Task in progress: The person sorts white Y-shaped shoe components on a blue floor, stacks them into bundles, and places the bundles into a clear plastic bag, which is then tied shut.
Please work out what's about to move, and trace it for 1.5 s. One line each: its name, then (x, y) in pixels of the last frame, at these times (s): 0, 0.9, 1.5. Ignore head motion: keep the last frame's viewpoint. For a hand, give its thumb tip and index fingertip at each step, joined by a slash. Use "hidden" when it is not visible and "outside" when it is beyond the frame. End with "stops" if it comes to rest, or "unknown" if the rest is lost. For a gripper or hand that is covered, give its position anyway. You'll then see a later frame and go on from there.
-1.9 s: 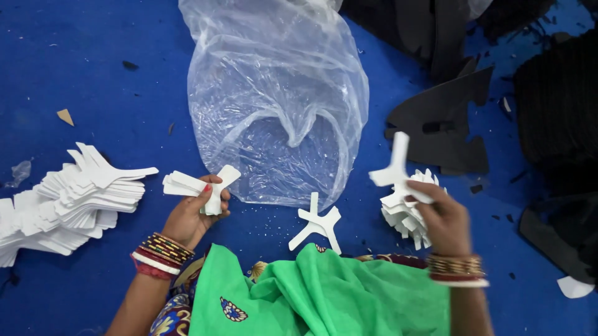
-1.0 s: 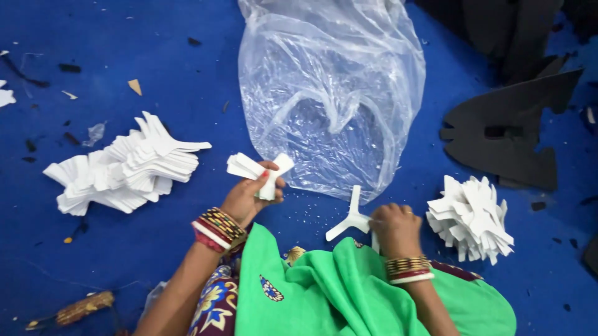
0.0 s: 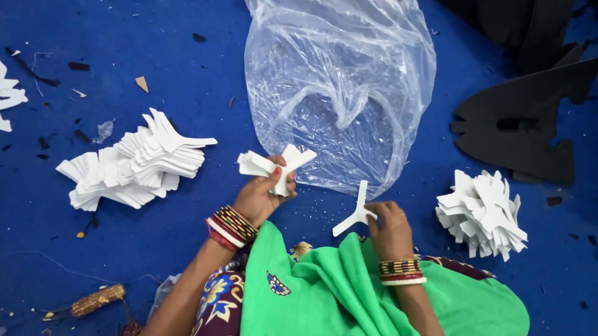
small bundle of white Y-shaped pieces: (278, 168) (251, 166) (209, 134)
left hand: (277, 170)/(285, 165) (247, 168)/(259, 160) (137, 175)/(138, 146)

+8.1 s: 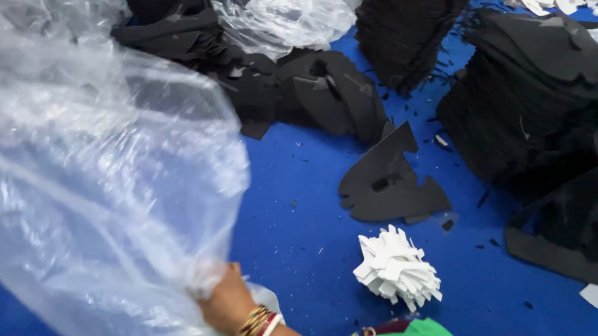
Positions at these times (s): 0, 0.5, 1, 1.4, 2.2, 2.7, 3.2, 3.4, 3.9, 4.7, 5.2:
clear plastic bag: hidden hidden (164, 219) outside (176, 282) (162, 301) (184, 280) (180, 278) (178, 277) (172, 279) (178, 275)
thin black tie strip: (441, 144) (441, 144) (434, 154) (354, 212) (290, 264) (242, 303) (247, 293) (249, 289) (253, 281) (255, 283) (257, 277)
small off-white scrap strip: (441, 140) (441, 140) (426, 162) (384, 228) stops
right hand: (192, 295)/(182, 284) (427, 158)/(428, 148) (428, 163)/(430, 164) (362, 210)/(358, 206) (255, 302)/(246, 298) (251, 311)/(236, 307) (258, 284)/(245, 284) (256, 283)/(243, 288) (261, 285)/(256, 274) (266, 275)/(266, 272) (268, 265)/(260, 263)

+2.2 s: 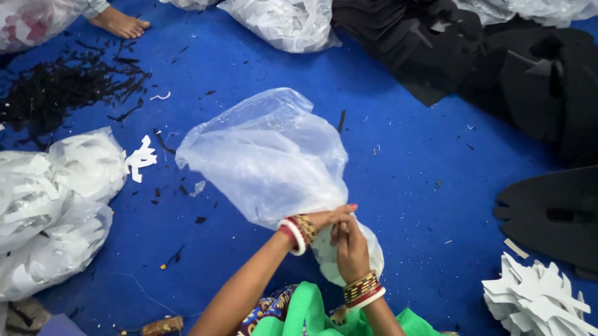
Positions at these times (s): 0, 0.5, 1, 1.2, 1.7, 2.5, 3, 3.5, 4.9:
clear plastic bag: (285, 177) (272, 184) (290, 181) (288, 178) (285, 176) (283, 174) (288, 174) (290, 172) (293, 170)
thin black tie strip: (398, 212) (337, 217) (342, 215) (344, 214) (348, 212) (353, 211) (356, 208) (353, 211) (353, 226)
left hand: (347, 217)/(354, 211) (320, 199)/(321, 231) (331, 219)/(328, 218) (323, 225)/(317, 223) (344, 212)/(344, 222) (351, 219)/(348, 216) (349, 216)/(350, 215) (345, 227)/(340, 222) (348, 230)/(349, 227)
right hand: (339, 231)/(334, 222) (333, 235)/(324, 223) (346, 220)/(334, 214) (344, 219)/(329, 217) (347, 223)/(347, 212) (360, 215)/(360, 212) (363, 210)/(355, 204) (368, 209)/(367, 208) (362, 228)/(359, 217)

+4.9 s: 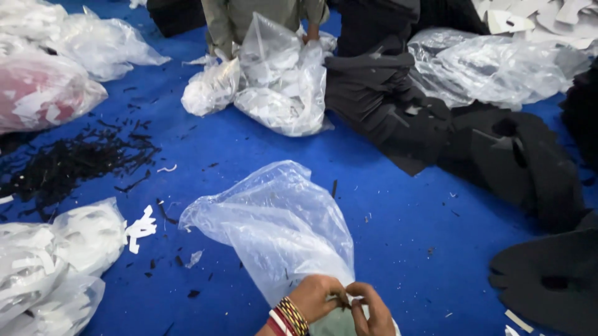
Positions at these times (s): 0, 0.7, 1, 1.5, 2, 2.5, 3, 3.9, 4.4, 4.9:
clear plastic bag: (285, 238) (288, 237) (295, 236) (330, 245) (288, 255) (298, 266) (308, 266) (299, 269) (301, 273) (288, 275)
round pile of white Y-shaped pieces: outside outside outside outside outside outside outside (314, 292) (301, 286) (307, 297)
few loose white Y-shaped pieces: hidden hidden hidden hidden hidden hidden outside outside (413, 290) (324, 297)
left hand: (341, 302)/(343, 298) (324, 310)/(316, 302) (267, 229)/(270, 230) (306, 194)/(312, 182) (360, 302)/(346, 260) (372, 299)/(371, 281) (350, 277)/(370, 248) (322, 286)/(341, 230) (323, 291)/(340, 234) (237, 274)/(228, 211)
right hand: (355, 297)/(352, 286) (354, 297)/(357, 291) (358, 319)/(365, 312) (344, 330)/(351, 312) outside/(361, 328) outside outside outside (399, 310)/(407, 305) (344, 287)/(376, 266)

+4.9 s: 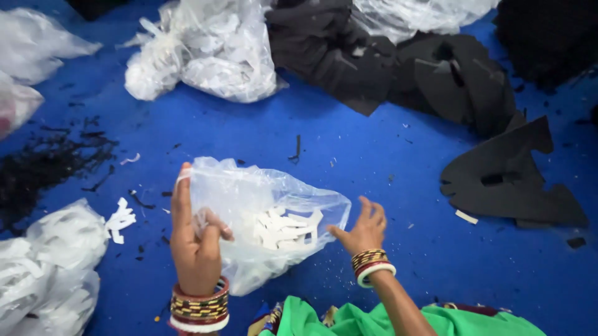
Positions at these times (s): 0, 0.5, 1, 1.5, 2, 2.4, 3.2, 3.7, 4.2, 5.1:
clear plastic bag: (262, 219) (239, 114) (440, 138) (395, 163) (416, 163) (422, 110) (327, 232) (324, 227) (347, 233) (352, 260)
round pile of white Y-shaped pieces: (276, 229) (298, 190) (468, 222) hidden hidden hidden hidden hidden hidden hidden
left hand: (214, 229)/(189, 172) outside outside (419, 230)/(425, 187) (459, 291)/(477, 249) (369, 166)/(378, 154) (345, 202)/(351, 205) (325, 205)/(315, 191) (353, 246)/(353, 219) (344, 234)/(334, 211)
right hand: (328, 228)/(354, 204) (481, 79)/(462, 85) (553, 25)/outside (396, 25)/(362, 42) outside outside (392, 198)/(382, 194) (339, 241)/(348, 231) (386, 210)/(398, 199) (370, 254)/(368, 240)

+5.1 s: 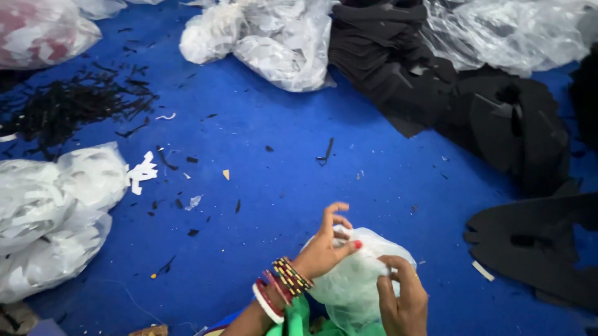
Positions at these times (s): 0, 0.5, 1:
clear plastic bag: (363, 275) (375, 286) (330, 259)
left hand: (363, 248)/(357, 222) (364, 298)/(371, 296) (317, 262)/(314, 228)
right hand: (383, 276)/(385, 261) outside/(444, 335) (316, 277)/(344, 260)

